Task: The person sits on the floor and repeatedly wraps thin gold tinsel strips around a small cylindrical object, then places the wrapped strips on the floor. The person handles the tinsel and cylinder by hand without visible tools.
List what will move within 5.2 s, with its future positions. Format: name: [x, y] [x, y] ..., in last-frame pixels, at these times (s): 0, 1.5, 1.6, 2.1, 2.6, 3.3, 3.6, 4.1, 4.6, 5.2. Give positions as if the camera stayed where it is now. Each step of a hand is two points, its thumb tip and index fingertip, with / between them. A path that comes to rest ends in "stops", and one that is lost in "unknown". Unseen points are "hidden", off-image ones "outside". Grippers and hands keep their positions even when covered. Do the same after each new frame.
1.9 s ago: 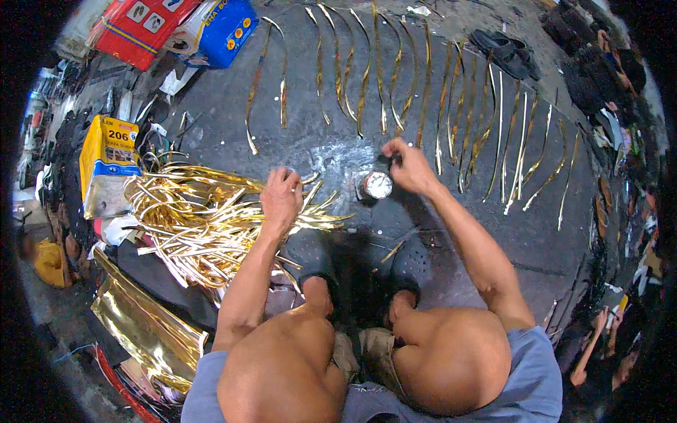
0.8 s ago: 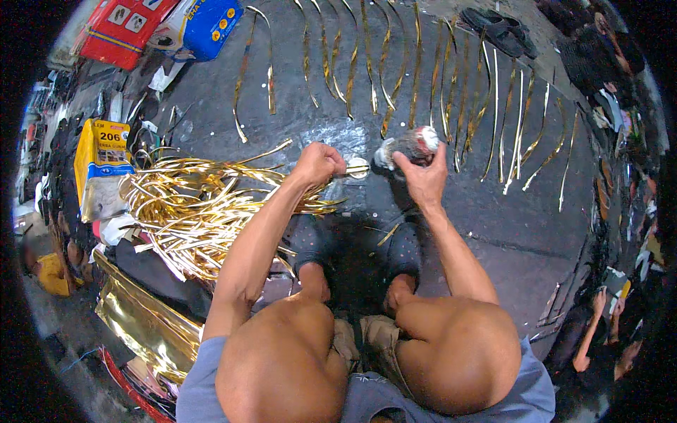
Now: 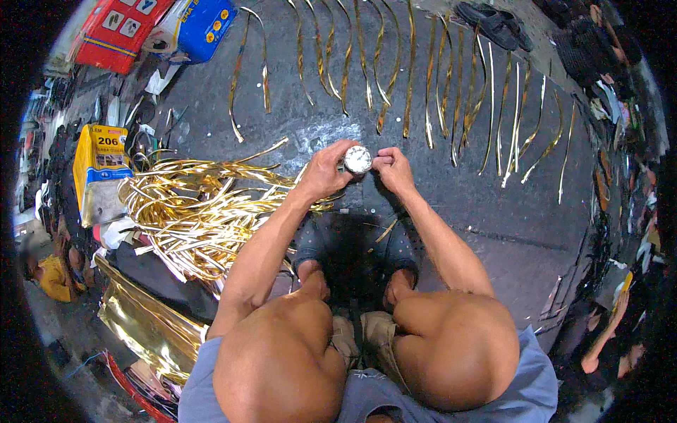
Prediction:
glue bottle with white-crusted end: [358, 161] [367, 162] [367, 162] [366, 163] [355, 138] [364, 155] [358, 164] [359, 165] [365, 161] [353, 166]
thin gold strip: [301, 178] outside [281, 56] stops
thin gold strip: hidden [271, 147] [271, 147] [285, 153] [301, 178] [281, 179] [285, 180] [292, 177] [435, 155] [436, 29]
left hand: [353, 171]/[359, 145] [265, 161]/[262, 149] [270, 156]/[267, 147] [281, 154]/[284, 148] [316, 168]/[326, 155] [335, 163]/[336, 162] [354, 177]/[360, 145] [351, 173]/[362, 149] [351, 172]/[365, 144] [257, 167]/[256, 147]
right hand: [371, 165]/[380, 152] outside [289, 24]/[302, 11] [376, 177]/[368, 144] [344, 141]/[364, 126] [354, 166]/[373, 144] [359, 178]/[368, 148] [373, 161]/[382, 154] [587, 171]/[569, 126] outside

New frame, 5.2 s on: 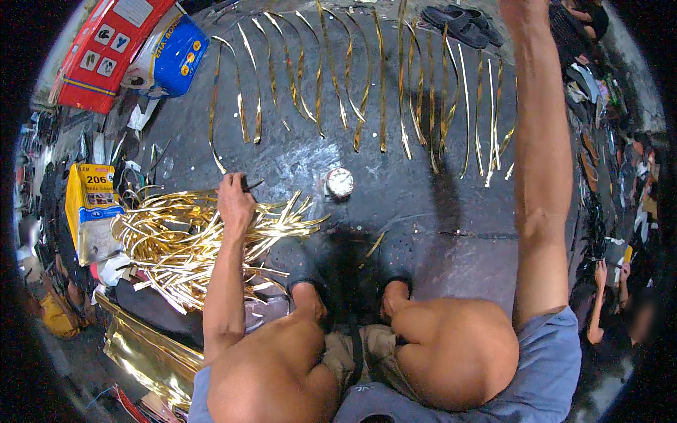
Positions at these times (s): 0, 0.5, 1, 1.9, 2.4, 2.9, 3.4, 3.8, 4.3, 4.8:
glue bottle with white-crusted end: [338, 184] [338, 184] [360, 164] [353, 170] [342, 176] [338, 184] [339, 183] [343, 183] [336, 185] [336, 185]
thin gold strip: [401, 42] [397, 75] stops
thin gold strip: [252, 185] [249, 177] [301, 189] [258, 204] [253, 203] [260, 194] [263, 201] [407, 167] [446, 64] [445, 91]
left hand: [243, 195]/[241, 175] [242, 185]/[242, 184] [303, 190]/[310, 179] [321, 191]/[321, 190] [320, 187]/[320, 181] [340, 195]/[335, 170] [333, 194]/[333, 168] [337, 191]/[338, 168] [283, 206]/[278, 196] [249, 203]/[248, 199]
right hand: outside [402, 142]/[409, 137] [343, 173]/[359, 159] [341, 183]/[362, 161] [335, 186]/[349, 161] [354, 191]/[361, 169] [380, 166]/[388, 155] [598, 134]/[589, 97] outside [452, 148]/[450, 147]

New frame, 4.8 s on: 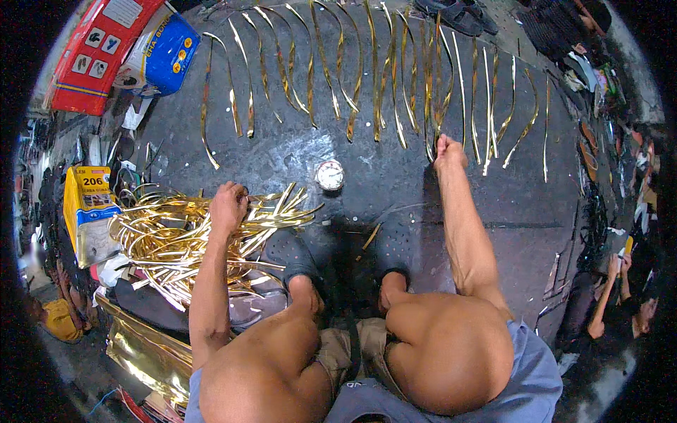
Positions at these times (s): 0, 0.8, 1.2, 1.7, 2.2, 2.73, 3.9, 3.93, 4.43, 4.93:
glue bottle with white-crusted end: [329, 177] [361, 148] [341, 165] [390, 151] [333, 169] [332, 175] [327, 181] [327, 181] [327, 181] [346, 158]
thin gold strip: [249, 198] [289, 189] [257, 203] [254, 175] [246, 170] [246, 168] [481, 21] [473, 24] [464, 93] [457, 94]
left hand: [243, 199]/[242, 194] [292, 190]/[302, 182] [273, 211]/[303, 185] [307, 180]/[307, 178] [321, 183]/[319, 155] [335, 184]/[332, 161] [268, 213]/[274, 197] [265, 215]/[271, 199] [265, 200]/[264, 198] [280, 189]/[287, 177]
right hand: [447, 137]/[445, 137] [350, 152]/[372, 136] [333, 168]/[354, 151] [385, 150]/[407, 140] [332, 184]/[340, 153] [347, 171]/[354, 164] [582, 48]/[583, 46] [571, 54]/[574, 55] [451, 165]/[458, 161] [334, 174]/[348, 150]

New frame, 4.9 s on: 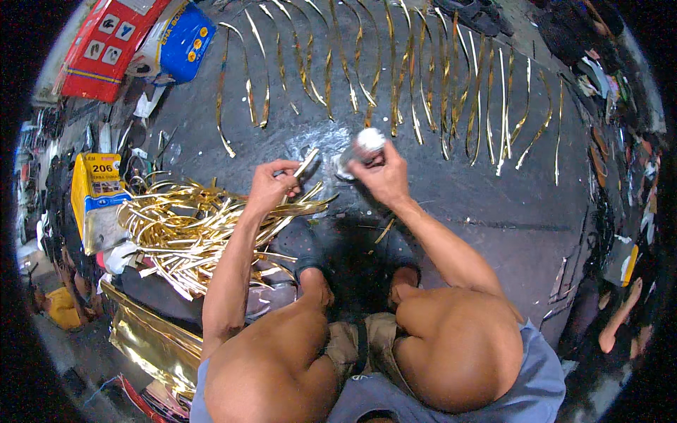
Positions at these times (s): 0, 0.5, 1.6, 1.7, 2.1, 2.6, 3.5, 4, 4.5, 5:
glue bottle with white-crusted end: [362, 150] [377, 151] [348, 167] [345, 169] [343, 168] [345, 169] [343, 169] [358, 153] [401, 151] [348, 154]
thin gold strip: [296, 174] [313, 191] [285, 183] [279, 187] [396, 151] [435, 65] [452, 86] [450, 81] hidden hidden
thin gold strip: hidden hidden hidden hidden hidden hidden [310, 192] [299, 202] [305, 196] [308, 204]
left hand: [295, 179]/[302, 167] [317, 191]/[326, 178] [355, 178]/[355, 153] [351, 177]/[350, 154] [347, 176]/[348, 155] [351, 182]/[347, 153] [309, 206]/[307, 203] [292, 205]/[293, 201] [297, 199]/[296, 194] [318, 199]/[325, 179]
right hand: [351, 166]/[365, 142] [366, 156]/[390, 139] [367, 163]/[371, 151] [361, 162]/[367, 153] [489, 136]/[491, 121] [609, 38]/[601, 21] [455, 146]/[454, 142] [346, 167]/[361, 145] [396, 149]/[411, 140] [333, 167]/[359, 140]

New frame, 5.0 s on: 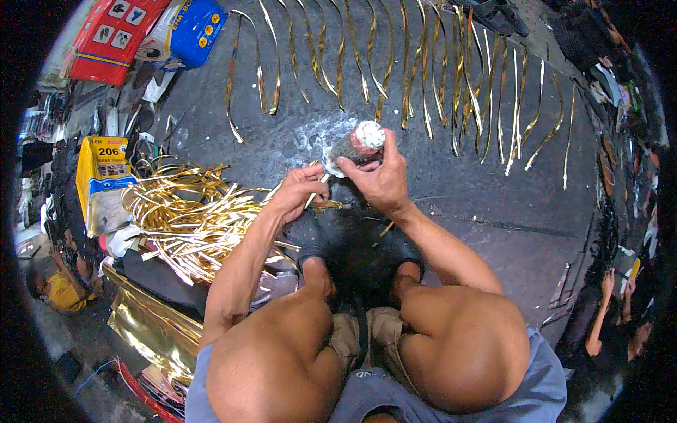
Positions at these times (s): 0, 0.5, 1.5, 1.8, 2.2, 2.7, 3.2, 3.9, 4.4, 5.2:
glue bottle with white-crusted end: [358, 145] [403, 136] [355, 155] [356, 155] [356, 155] [355, 158] [357, 155] [393, 138] [363, 147] [355, 154]
thin gold strip: [315, 192] [323, 175] [302, 177] [386, 145] [434, 39] [421, 3] [390, 56] stops
thin gold strip: hidden hidden hidden hidden hidden [309, 179] [306, 151] [329, 171] [318, 178] [293, 177]
left hand: [326, 189]/[334, 169] [333, 166]/[333, 162] [355, 165]/[356, 140] [353, 165]/[355, 141] [356, 176]/[352, 139] [314, 200]/[315, 193] [304, 157]/[308, 146] [324, 178]/[340, 159] [337, 161]/[337, 157] [356, 165]/[358, 139]
right hand: [342, 156]/[369, 130] [389, 142]/[414, 127] [371, 152]/[380, 145] [471, 130]/[471, 112] [582, 10]/outside [469, 11]/[476, 17] [358, 166]/[363, 130] [375, 143]/[404, 122] [354, 162]/[371, 127] [373, 151]/[382, 142]

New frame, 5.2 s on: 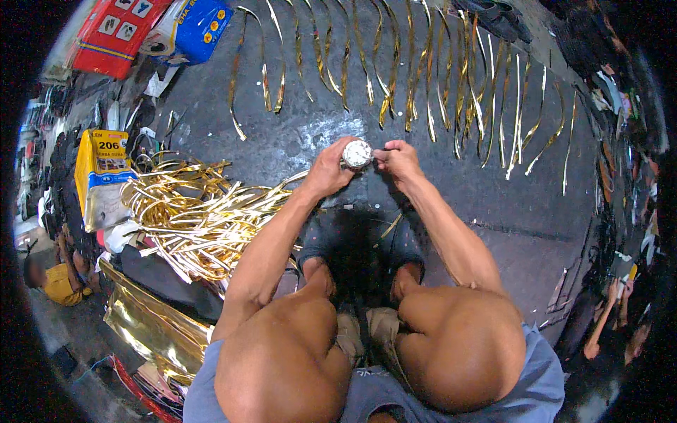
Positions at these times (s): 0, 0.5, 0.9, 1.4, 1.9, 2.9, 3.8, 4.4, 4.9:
glue bottle with white-crusted end: [357, 155] [358, 154] [356, 158] [356, 158] [356, 158] [421, 140] [360, 154] [355, 155] [353, 154]
thin gold strip: [294, 178] [463, 138] [434, 57] [426, 17] [409, 66] hidden hidden hidden hidden
thin gold strip: hidden hidden hidden [312, 183] [300, 169] [344, 176] [335, 202] [375, 156] [372, 158]
left hand: [358, 167]/[360, 141] [357, 165]/[359, 140] [347, 176]/[342, 145] [309, 193]/[300, 187] [301, 177]/[298, 177] [346, 179]/[347, 173] [362, 168]/[359, 142] [354, 165]/[353, 141] [356, 167]/[356, 144]
right hand: [374, 153]/[383, 145] [593, 134]/[575, 91] outside [481, 30]/[492, 38] [374, 172]/[380, 142] [408, 149]/[431, 138] [379, 156]/[382, 145] [513, 81]/[522, 69] [394, 148]/[402, 146]

